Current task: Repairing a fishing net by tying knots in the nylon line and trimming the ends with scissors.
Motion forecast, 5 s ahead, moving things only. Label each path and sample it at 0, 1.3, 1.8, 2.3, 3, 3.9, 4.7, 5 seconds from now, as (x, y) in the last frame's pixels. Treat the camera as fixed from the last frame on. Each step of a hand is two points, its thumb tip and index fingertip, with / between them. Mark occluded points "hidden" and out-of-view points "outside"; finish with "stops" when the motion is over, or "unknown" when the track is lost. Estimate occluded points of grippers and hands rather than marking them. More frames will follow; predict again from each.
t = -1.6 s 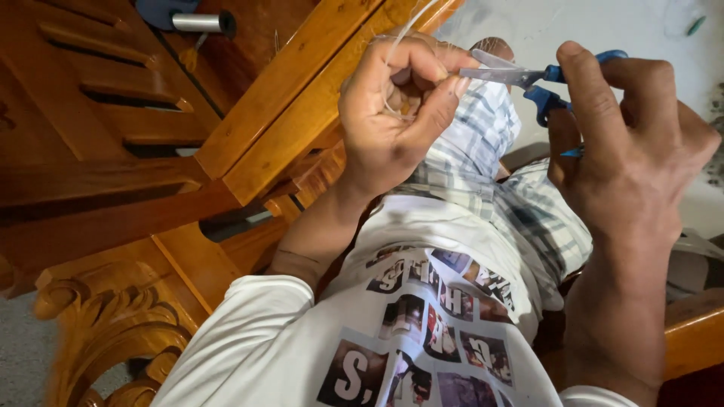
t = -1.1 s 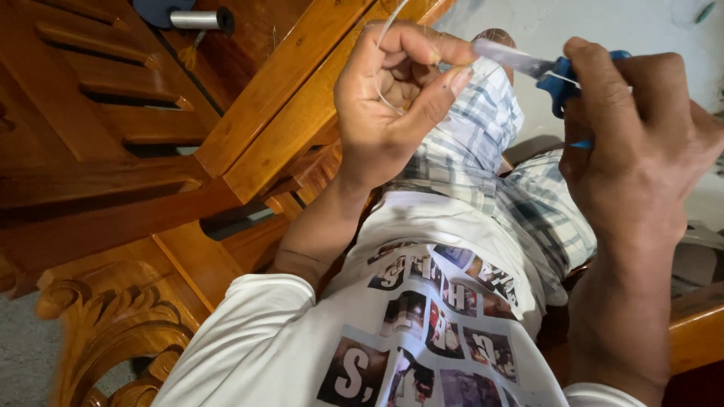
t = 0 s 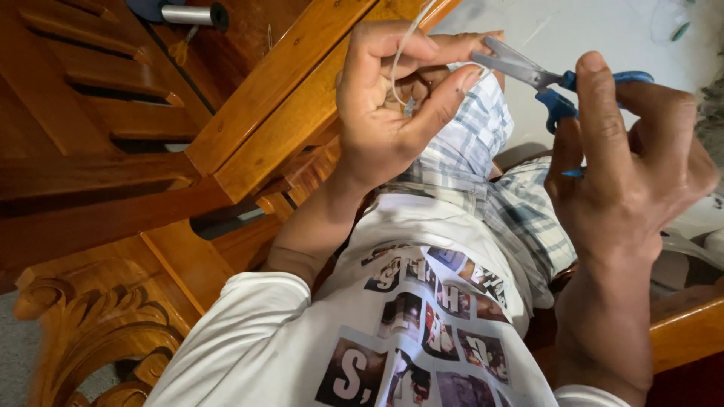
blue-handled scissors: (557, 83) (539, 62) (605, 80) (715, 2) outside (706, 66) (702, 55) outside
clear nylon fishing net: (405, 40) (390, 46) (371, 48) outside outside outside outside outside
teal netting needle: (574, 173) (573, 140) (625, 144) (623, 72) (712, 81) (633, 113) (632, 103) (659, 102)
left hand: (470, 78)/(434, 58) (452, 80)/(410, 40) (440, 81)/(405, 44) (488, 45)/(445, 33) outside (503, 40)/(517, 10) (517, 66)/(548, 54) (528, 90)/(551, 77)
right hand: (569, 108)/(590, 59) (555, 70)/(565, 34) (568, 112)/(589, 65) (706, 37)/outside outside (692, 84)/(697, 24) (684, 74)/(679, 18) (720, 76)/(721, 9)

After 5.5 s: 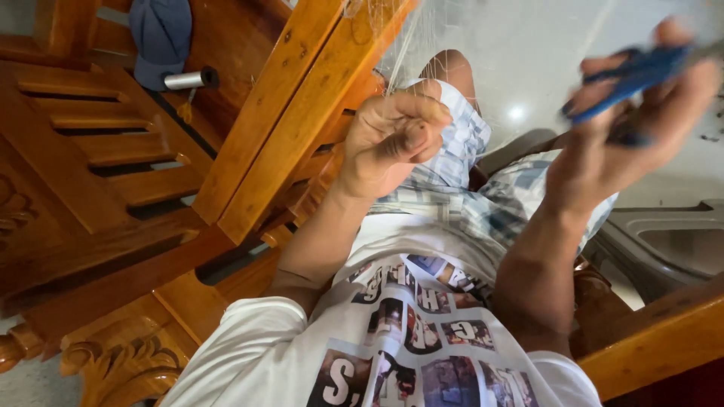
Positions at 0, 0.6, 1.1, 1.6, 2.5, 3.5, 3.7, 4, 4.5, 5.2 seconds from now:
blue-handled scissors: (645, 70) (499, 114) (494, 109) (536, 112) (491, 119) (499, 108) (502, 105) (508, 104) (579, 54) (602, 25)
clear nylon fishing net: (407, 45) (418, 52) (418, 55) (417, 59) (385, 60) (401, 75) (399, 74) (395, 75) (354, 61) (292, 44)
teal netting needle: (629, 138) (510, 180) (508, 177) (543, 179) (513, 180) (522, 171) (522, 172) (523, 173) (512, 100) (564, 85)
left hand: (419, 139)/(444, 120) (433, 134)/(470, 102) (436, 131)/(469, 92) (426, 115)/(473, 73) (407, 107)/(425, 95) (416, 122)/(431, 95) (420, 122)/(428, 95) (418, 117)/(430, 90) (374, 79)/(399, 55) (319, 46)/(329, 38)
right hand: (589, 84)/(653, 42) (503, 128)/(528, 90) (502, 124)/(520, 87) (522, 130)/(558, 92) (498, 134)/(514, 93) (518, 121)/(519, 83) (543, 121)/(522, 82) (559, 114)/(531, 84) (588, 64)/(567, 77) (599, 41)/(599, 15)

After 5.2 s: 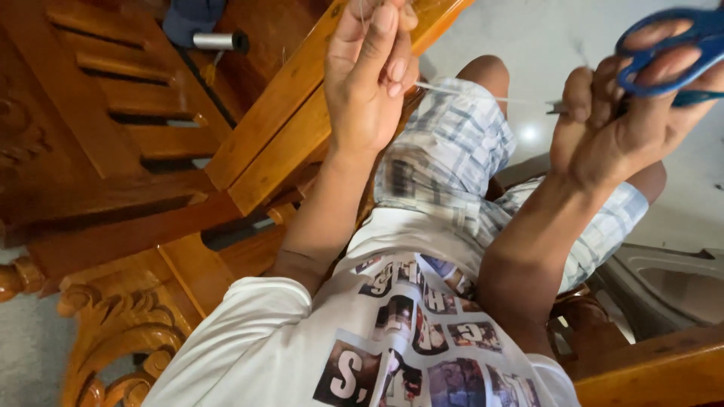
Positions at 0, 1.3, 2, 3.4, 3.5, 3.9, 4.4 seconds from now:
blue-handled scissors: (684, 47) (656, 97) (507, 114) (537, 89) (536, 91) (691, 48) outside
clear nylon fishing net: (364, 11) (431, 55) (433, 44) (428, 20) (427, 20) (413, 21) (466, 5)
teal netting needle: (628, 104) (642, 152) (531, 174) (546, 157) (542, 159) (659, 101) outside
left hand: (392, 18)/(404, 12) (463, 147)/(450, 143) (460, 113)/(453, 97) (492, 93)/(459, 61) (492, 96)/(460, 65) (460, 97)/(431, 79) outside/(584, 4)
right hand: (677, 64)/(683, 37) (618, 103)/(657, 87) (511, 126)/(528, 89) (542, 106)/(563, 59) (544, 107)/(562, 64) (620, 73)/(680, 13) outside

